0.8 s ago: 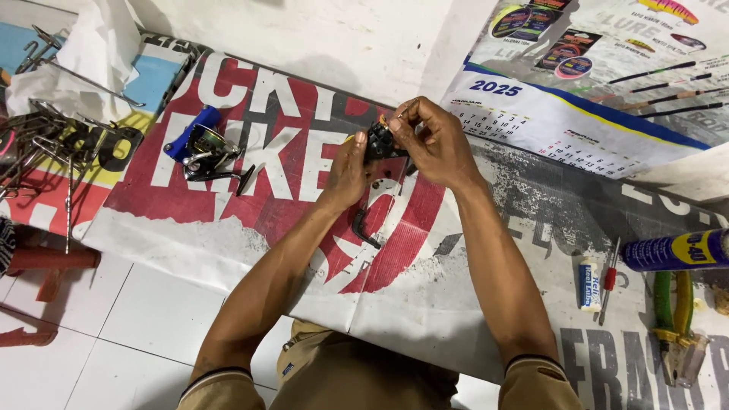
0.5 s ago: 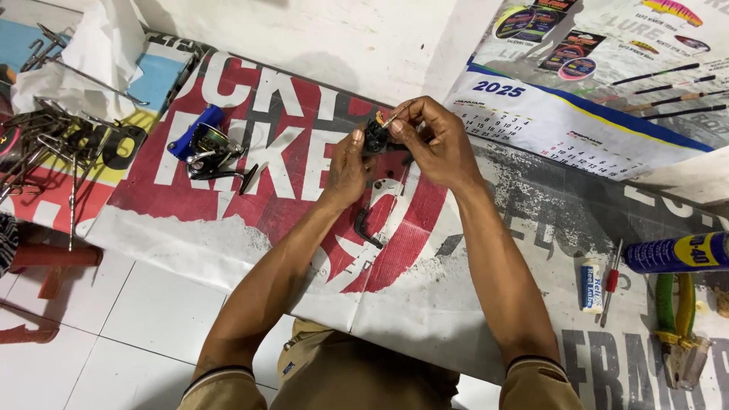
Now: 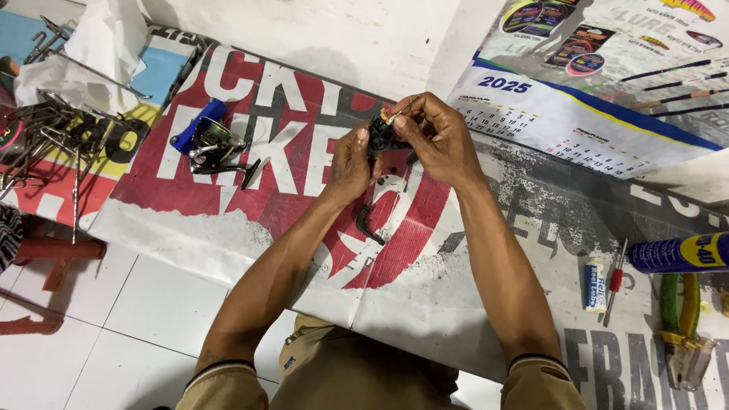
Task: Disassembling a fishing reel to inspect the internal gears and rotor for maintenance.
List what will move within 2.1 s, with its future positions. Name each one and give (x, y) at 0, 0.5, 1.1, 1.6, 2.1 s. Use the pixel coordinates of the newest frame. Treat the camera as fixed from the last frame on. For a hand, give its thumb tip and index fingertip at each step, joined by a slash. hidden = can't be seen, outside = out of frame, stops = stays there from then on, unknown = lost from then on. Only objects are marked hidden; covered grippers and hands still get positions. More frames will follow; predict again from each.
left hand: (363, 120)/(381, 157) (357, 122)/(382, 174) (349, 117)/(370, 163) (356, 122)/(379, 160) (364, 122)/(382, 152)
right hand: (394, 118)/(392, 115) (395, 123)/(398, 102) (412, 109)/(442, 52) (395, 177)/(402, 191) (408, 127)/(402, 112)

